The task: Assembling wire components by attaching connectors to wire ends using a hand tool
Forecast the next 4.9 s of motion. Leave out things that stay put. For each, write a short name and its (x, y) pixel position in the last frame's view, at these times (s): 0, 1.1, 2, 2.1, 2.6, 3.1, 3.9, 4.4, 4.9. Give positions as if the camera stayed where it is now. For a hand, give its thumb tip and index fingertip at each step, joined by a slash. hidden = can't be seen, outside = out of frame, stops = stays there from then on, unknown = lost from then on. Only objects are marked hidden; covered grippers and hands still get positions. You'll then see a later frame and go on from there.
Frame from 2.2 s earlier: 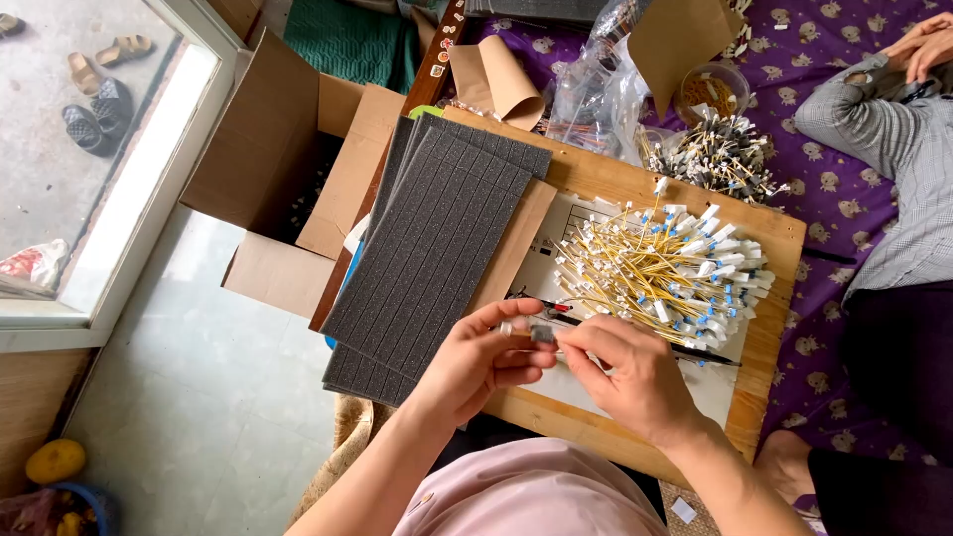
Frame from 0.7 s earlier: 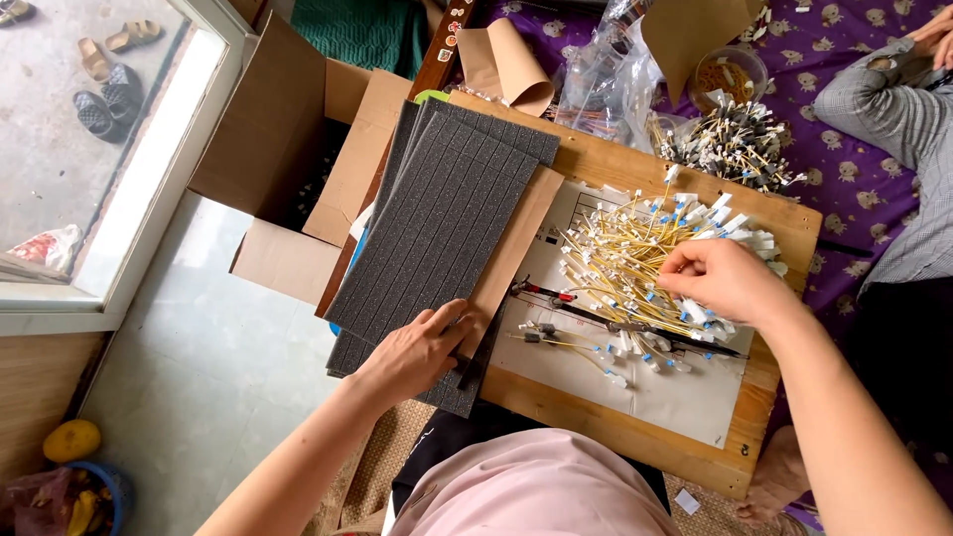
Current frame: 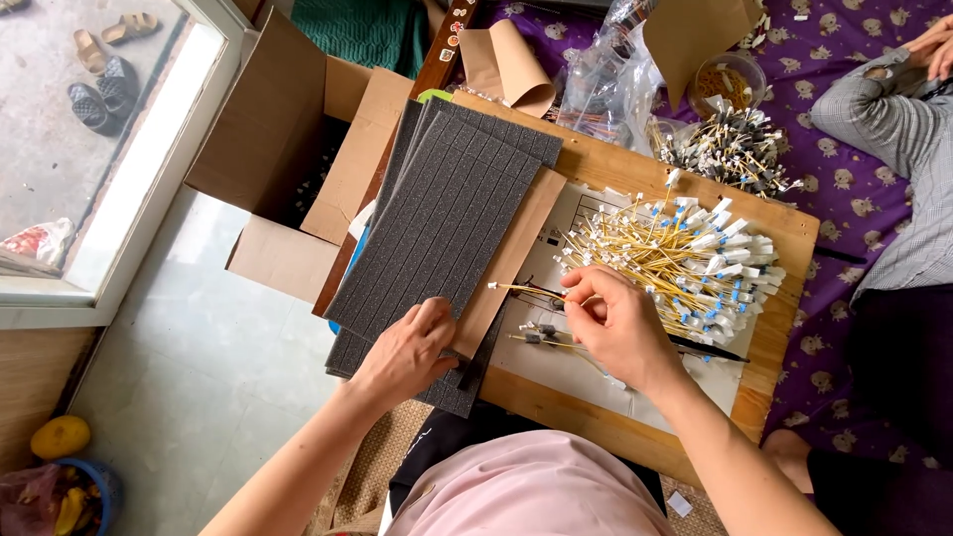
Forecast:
yellow wire with white connectors: (545, 293) (575, 311) (580, 306) (572, 307) (572, 325) (577, 323) (576, 349) hidden hidden
small gray foam strip: hidden (544, 304) (554, 302) (555, 307) (557, 331) (561, 320) hidden hidden hidden
left hand: (456, 364)/(443, 345) (541, 312)/(533, 315) (519, 304)/(552, 354) (516, 287)/(557, 322) (548, 319)/(565, 310) (567, 329)/(563, 300) (578, 362)/(581, 305) (528, 314)/(539, 309) (522, 175)/(542, 164)
right hand: (576, 310)/(572, 309) (586, 317)/(594, 324) (590, 308)/(583, 302) (582, 315)/(577, 309) (577, 323)/(572, 328) (586, 330)/(579, 330) (582, 349)/(584, 365) (671, 267)/(668, 265) (689, 258)/(682, 251)

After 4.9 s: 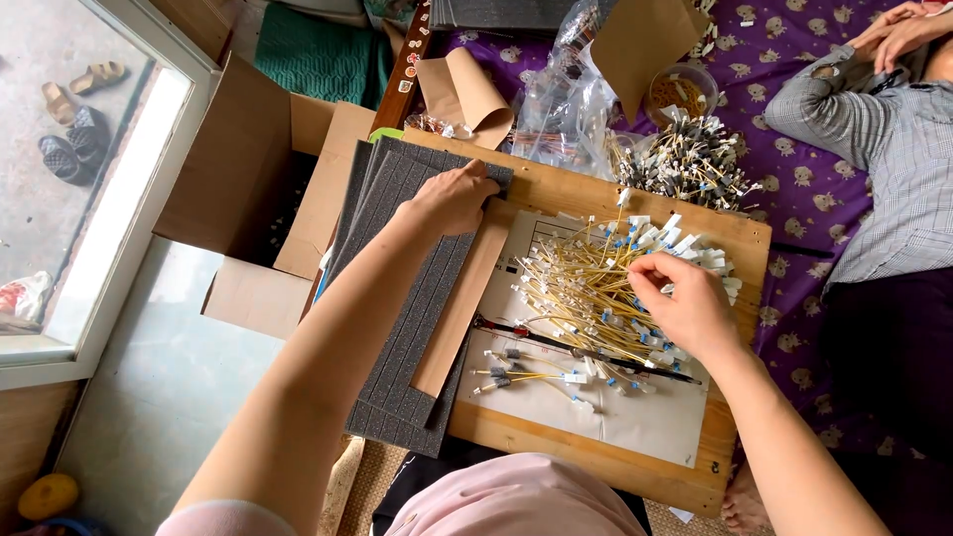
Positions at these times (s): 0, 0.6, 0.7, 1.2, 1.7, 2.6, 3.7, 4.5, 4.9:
yellow wire with white connectors: (619, 274) (524, 320) (508, 327) (509, 329) (510, 331) (511, 372) hidden hidden hidden
small gray foam strip: hidden (453, 249) (443, 252) (476, 351) (495, 341) (495, 380) hidden hidden hidden
gray scored foam sheet with brown backing: (417, 275) (391, 315) (382, 315) stops
left hand: (472, 209)/(493, 195) (454, 264)/(443, 240) (453, 273)/(439, 240) (469, 363)/(465, 345) (490, 348)/(487, 349) (500, 389)/(501, 350) (505, 383)/(507, 373) (454, 261)/(466, 240) (456, 277)/(440, 252)
right hand: (636, 281)/(629, 275) (521, 321)/(506, 317) (505, 325)/(492, 322) (514, 342)/(503, 325) (515, 338)/(508, 327) (513, 369)/(511, 379) (579, 316)/(571, 321) (671, 260)/(673, 259) (620, 278)/(614, 261)

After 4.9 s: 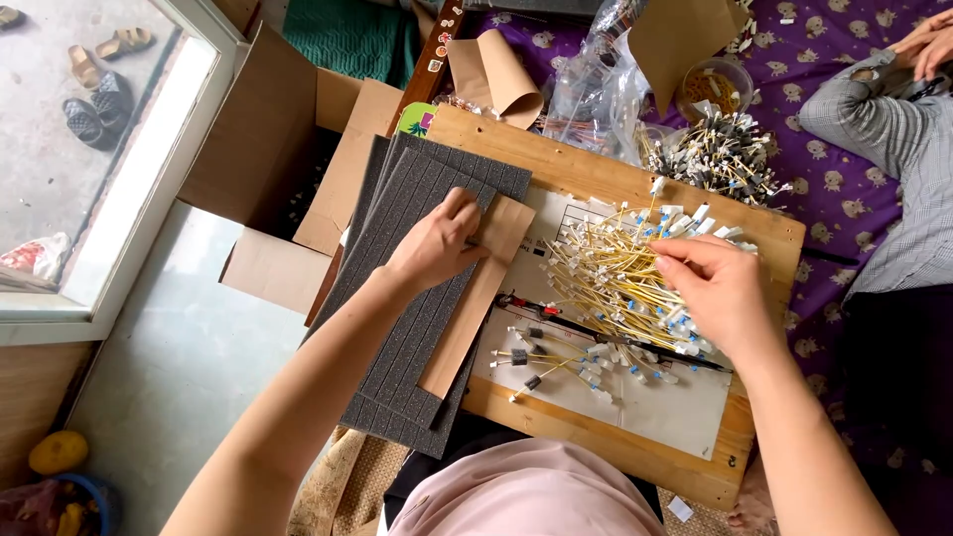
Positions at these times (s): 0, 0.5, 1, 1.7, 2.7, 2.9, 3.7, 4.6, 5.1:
yellow wire with white connectors: (643, 250) (648, 253) (534, 300) (533, 302) (542, 306) (545, 306) (556, 337) hidden hidden
small gray foam strip: (472, 240) (440, 252) (434, 267) (482, 313) (526, 316) (530, 308) (539, 334) hidden hidden
left hand: (488, 253)/(475, 227) (438, 266)/(422, 259) (436, 277)/(428, 268) (478, 322)/(473, 317) (531, 303)/(520, 316) (515, 322)/(530, 351) (500, 307)/(524, 283) (470, 309)/(473, 296) (473, 218)/(492, 191)
right hand: (659, 262)/(653, 244) (671, 257)/(662, 238) (527, 301)/(520, 299) (532, 308)/(524, 303) (548, 322)/(536, 297) (546, 305)/(544, 308) (557, 345)/(554, 357) (674, 275)/(671, 280) (701, 272)/(745, 216)

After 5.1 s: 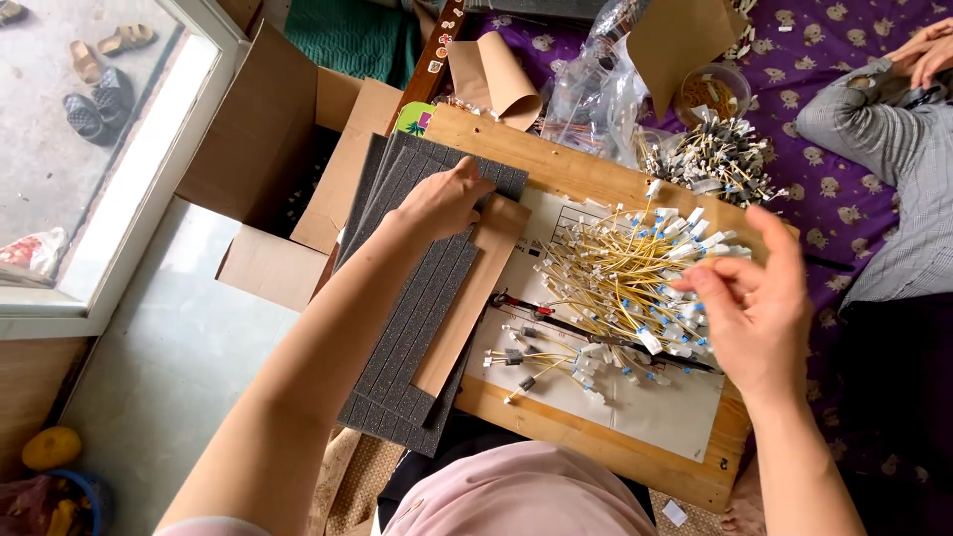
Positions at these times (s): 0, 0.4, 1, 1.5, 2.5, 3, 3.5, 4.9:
yellow wire with white connectors: (664, 286) (527, 300) (530, 303) (533, 304) (540, 330) (553, 335) hidden hidden
small gray foam strip: hidden (466, 193) (494, 312) (519, 315) (526, 325) (541, 333) hidden hidden
left hand: (470, 215)/(490, 188) (476, 229)/(460, 191) (485, 323)/(483, 312) (513, 320)/(510, 319) (525, 332)/(530, 313) (538, 370)/(532, 287) (534, 353)/(525, 344) (461, 250)/(450, 236)
right hand: (696, 270)/(741, 214) (547, 311)/(535, 299) (534, 324)/(518, 291) (540, 317)/(528, 288) (548, 341)/(540, 351) (559, 341)/(562, 363) (590, 290)/(586, 305) (515, 303)/(510, 299)

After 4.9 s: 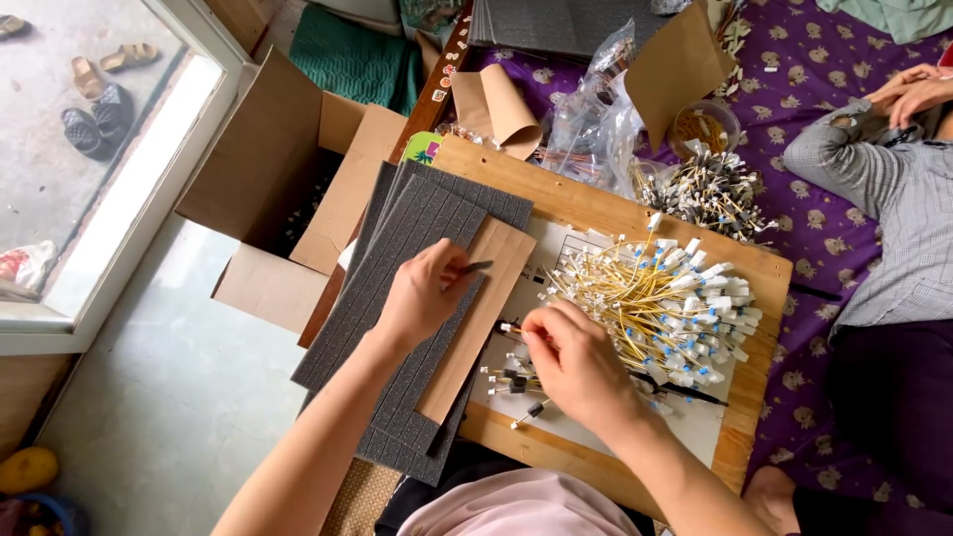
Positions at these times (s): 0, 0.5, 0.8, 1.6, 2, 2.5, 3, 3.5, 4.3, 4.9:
yellow wire with white connectors: (533, 332) (538, 336) (542, 335) (551, 335) (556, 360) (558, 367) hidden hidden hidden hidden
small gray foam strip: (475, 266) (509, 357) (529, 347) (538, 341) (538, 358) (539, 362) hidden hidden hidden hidden
yellow wire with white connectors: hidden hidden hidden hidden hidden hidden hidden (619, 329) (544, 330) (546, 337)
small gray foam strip: hidden hidden hidden hidden hidden hidden hidden hidden (469, 288) (494, 331)
left hand: (473, 279)/(462, 266) (503, 366)/(498, 361) (523, 358)/(517, 357) (515, 350)/(540, 378) (537, 371)/(539, 341) (521, 361)/(531, 313) (549, 394)/(548, 378) (465, 301)/(478, 291) (464, 305)/(470, 287) (484, 335)/(473, 309)
right hand: (528, 334)/(523, 330) (536, 339)/(532, 334) (554, 351)/(542, 339) (554, 334)/(551, 334) (557, 355)/(556, 359) (561, 373)/(559, 380) (593, 353)/(581, 354) (627, 344)/(618, 319) (557, 338)/(548, 332) (553, 352)/(543, 346)

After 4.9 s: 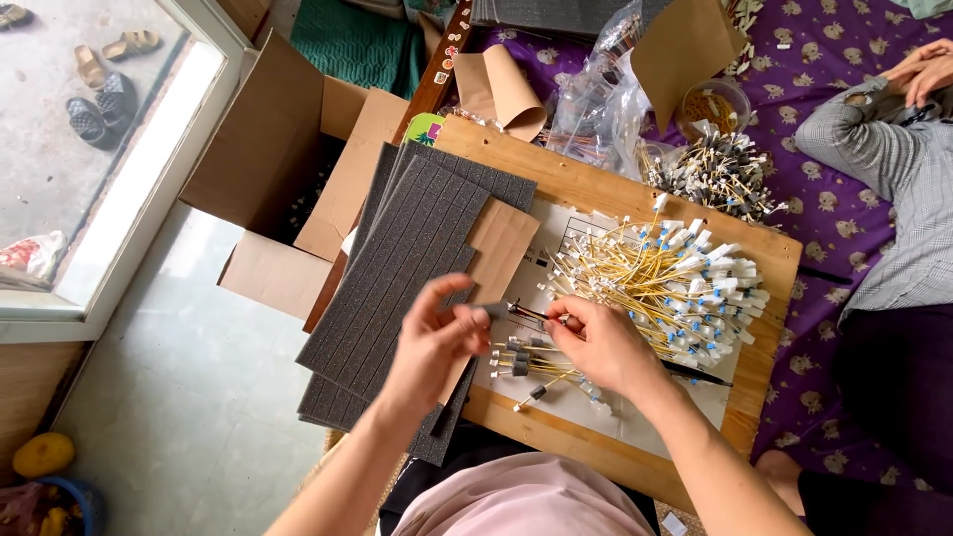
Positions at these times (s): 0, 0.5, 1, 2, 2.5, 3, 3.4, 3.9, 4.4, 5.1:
yellow wire with white connectors: (545, 316) (544, 315) (547, 315) (571, 346) hidden hidden hidden hidden hidden hidden
small gray foam strip: (493, 310) (532, 324) (535, 323) (550, 342) hidden hidden hidden hidden hidden hidden
yellow wire with white connectors: hidden hidden hidden hidden hidden hidden (660, 287) (615, 273) (539, 313) (543, 316)
small gray foam strip: hidden hidden hidden hidden hidden (462, 268) (461, 272) (455, 273) (469, 277) (529, 327)
left hand: (482, 314)/(471, 287) (525, 336)/(520, 336) (529, 327)/(540, 361) (544, 367)/(528, 280) (554, 370)/(548, 352) (447, 275)/(471, 254) (454, 282)/(455, 264) (454, 284)/(452, 262) (467, 285)/(454, 272) (520, 340)/(517, 337)
right hand: (552, 331)/(543, 324) (549, 326)/(540, 323) (552, 322)/(548, 320) (571, 353)/(572, 368) (587, 349)/(585, 370) (629, 301)/(629, 312) (678, 278)/(672, 274) (635, 282)/(624, 269) (549, 318)/(540, 314) (551, 321)/(541, 317)

